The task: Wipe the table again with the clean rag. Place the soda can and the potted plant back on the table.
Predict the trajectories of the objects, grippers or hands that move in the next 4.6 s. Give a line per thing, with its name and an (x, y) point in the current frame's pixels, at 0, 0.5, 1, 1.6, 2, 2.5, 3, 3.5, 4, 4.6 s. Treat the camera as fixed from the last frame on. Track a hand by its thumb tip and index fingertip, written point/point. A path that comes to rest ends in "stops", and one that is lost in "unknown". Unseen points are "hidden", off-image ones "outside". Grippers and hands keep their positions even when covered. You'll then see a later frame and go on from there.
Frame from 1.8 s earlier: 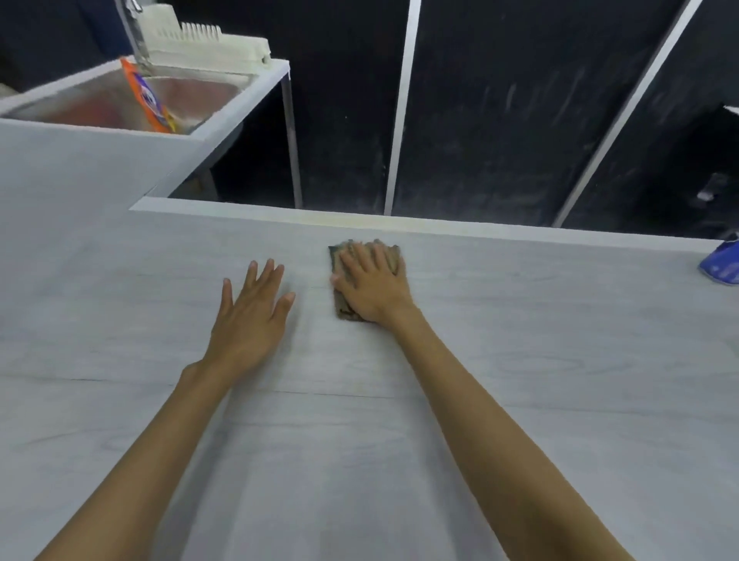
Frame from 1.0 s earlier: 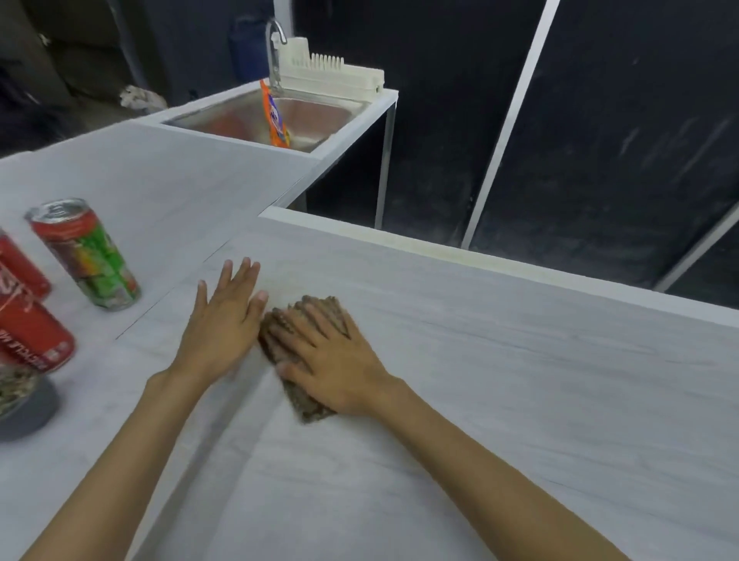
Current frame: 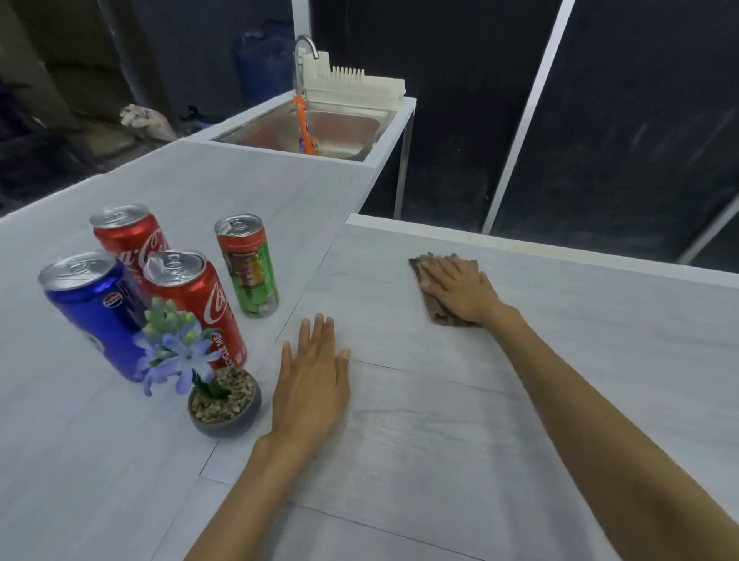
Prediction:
brown woven rag: (446, 289) (401, 435) (321, 525) outside (468, 536) outside (157, 540) (130, 505) stops
blue Pepsi can: (102, 315) (102, 315) (102, 315) (102, 315) (102, 315) (102, 315) (102, 315) (102, 315) (112, 324) (126, 222)
red Coca-Cola can: (199, 312) (199, 312) (199, 312) (199, 312) (199, 312) (199, 312) (199, 312) (199, 312) (207, 319) (293, 238)
left hand: (341, 343)/(324, 306) (316, 455)/(306, 391) (229, 542)/(227, 463) (199, 557)/(201, 475) outside/(229, 487) outside/(193, 523) (35, 509)/(62, 428) outside/(46, 359) (130, 295)/(120, 239) (161, 199)/(152, 108)
right hand: (427, 280)/(427, 258) (379, 447)/(355, 397) outside/(254, 483) outside (414, 551)/(437, 475) outside/(528, 543) (44, 559)/(106, 471) outside/(6, 447) (124, 315)/(212, 264) (253, 196)/(306, 170)

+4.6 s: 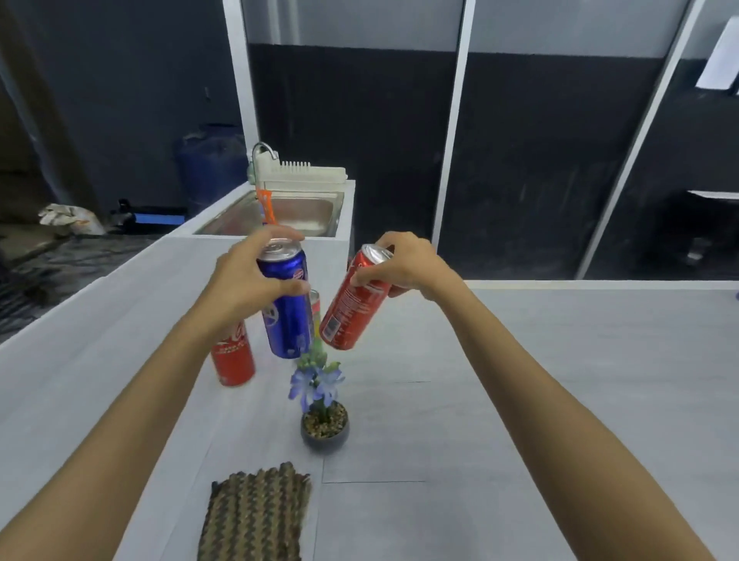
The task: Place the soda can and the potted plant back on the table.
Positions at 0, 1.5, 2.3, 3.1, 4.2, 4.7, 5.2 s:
blue Pepsi can: (285, 300) (536, 270) stops
red Coca-Cola can: (356, 297) (571, 273) stops
red Coca-Cola can: (231, 347) (231, 347) (231, 347) (230, 339) (438, 260) (420, 271) (419, 268)
green and red drink can: (314, 324) (314, 324) (314, 324) (303, 326) (490, 261) (473, 270) (468, 269)
left hand: (308, 283)/(301, 234) (553, 260)/(535, 237) (462, 259)/(443, 254) (253, 327)/(213, 294) (453, 250)/(436, 224) (432, 258)/(416, 238) (434, 261)/(404, 231)
right hand: (350, 274)/(368, 255) (572, 254)/(576, 240) (477, 245)/(470, 234) (282, 327)/(302, 295) (475, 254)/(495, 240) (458, 265)/(474, 252) (452, 269)/(471, 252)

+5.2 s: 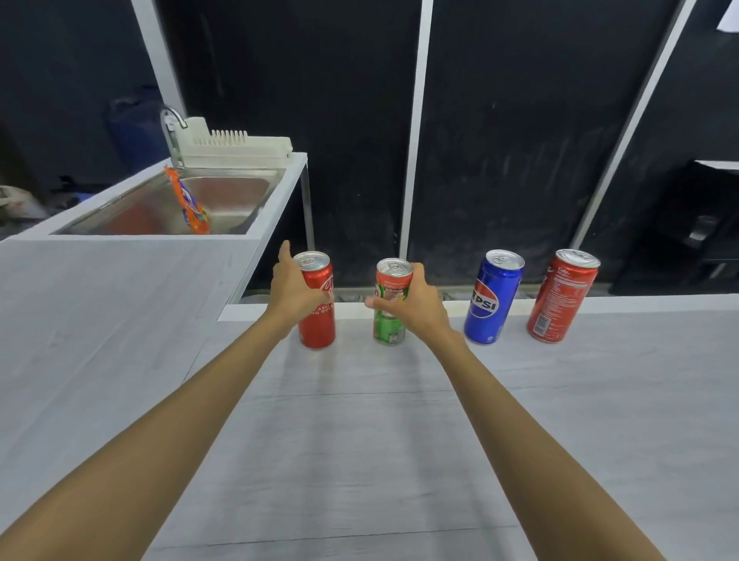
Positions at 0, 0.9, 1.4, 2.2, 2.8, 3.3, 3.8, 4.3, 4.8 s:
small potted plant with blue flowers: outside outside outside (236, 301) (217, 316) (217, 316) (217, 316) (217, 316) hidden
left hand: (334, 292)/(291, 243) outside outside (180, 374)/(177, 342) (107, 438)/(111, 392) outside outside unknown
right hand: (366, 301)/(401, 269) outside outside (220, 341)/(252, 308) (214, 378)/(260, 339) outside outside unknown

